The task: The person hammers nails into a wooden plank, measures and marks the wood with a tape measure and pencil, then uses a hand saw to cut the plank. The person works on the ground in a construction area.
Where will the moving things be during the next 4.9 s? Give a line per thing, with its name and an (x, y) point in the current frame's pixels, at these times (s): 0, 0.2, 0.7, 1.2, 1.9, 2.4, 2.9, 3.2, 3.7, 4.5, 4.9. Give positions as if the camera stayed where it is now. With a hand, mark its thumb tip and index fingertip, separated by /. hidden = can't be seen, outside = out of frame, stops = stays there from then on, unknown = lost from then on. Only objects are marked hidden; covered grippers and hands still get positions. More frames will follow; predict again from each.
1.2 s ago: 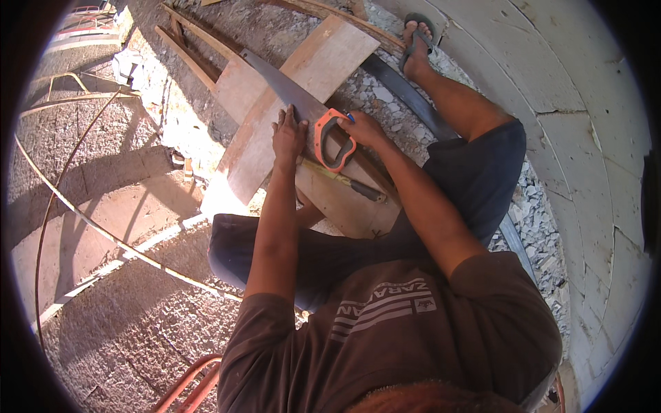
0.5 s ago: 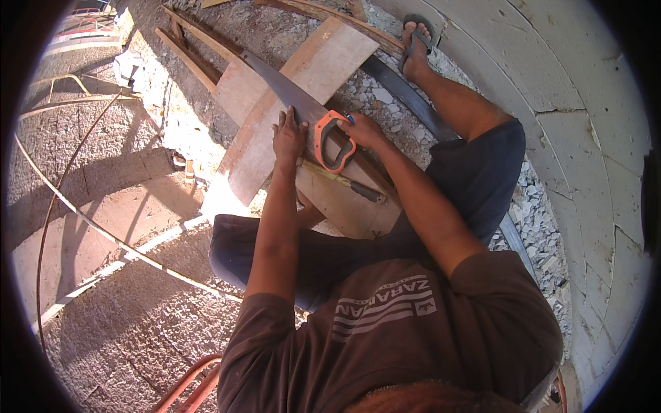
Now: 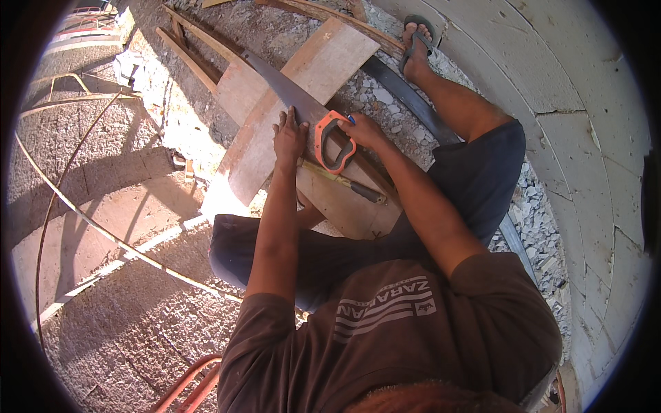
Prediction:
blue pencil: (351, 119) (351, 119) (352, 119) (353, 118) (354, 118) (361, 96) (296, 68) (297, 68) (332, 83) (353, 208) hidden
left hand: (307, 123)/(290, 105) (306, 123)/(291, 106) (305, 117)/(290, 104) (304, 116)/(290, 105) (304, 116)/(289, 103) (307, 118)/(295, 97) (311, 119)/(299, 99) (312, 119)/(299, 99) (310, 115)/(298, 97) (310, 110)/(297, 92) (296, 104)/(281, 91)
right hand: (337, 123)/(347, 127) (339, 123)/(346, 126) (338, 122)/(347, 126) (338, 121)/(347, 127) (339, 122)/(348, 128) (349, 95)/(363, 102) (289, 72)/(287, 66) (291, 73)/(288, 69) (327, 84)/(326, 84) (366, 204)/(356, 183) (354, 129)/(358, 123)

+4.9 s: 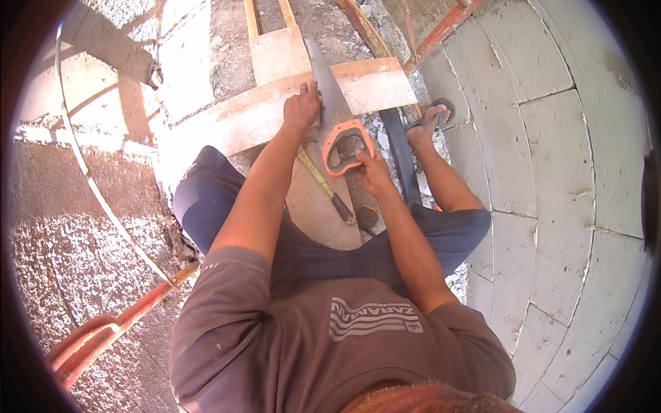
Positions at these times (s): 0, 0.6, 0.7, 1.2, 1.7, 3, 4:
hand saw with orange handle: (333, 103) (369, 113) (360, 109) (367, 116) (368, 118) (359, 103) (376, 146)
long plywood plank with reddish edge: (282, 106) (287, 114) (286, 116) (293, 119) (295, 129) (289, 130) (285, 129)
left hand: (318, 101)/(313, 82) (315, 77)/(308, 71) (316, 77)/(308, 74) (332, 84)/(319, 81) (330, 87)/(315, 86) (327, 91)/(312, 87) (318, 95)/(308, 92)
right hand: (358, 152)/(359, 149) (388, 169)/(399, 166) (376, 164)/(387, 160) (378, 168)/(391, 165) (380, 171)/(392, 169) (375, 140)/(379, 141) (399, 186)/(401, 186)

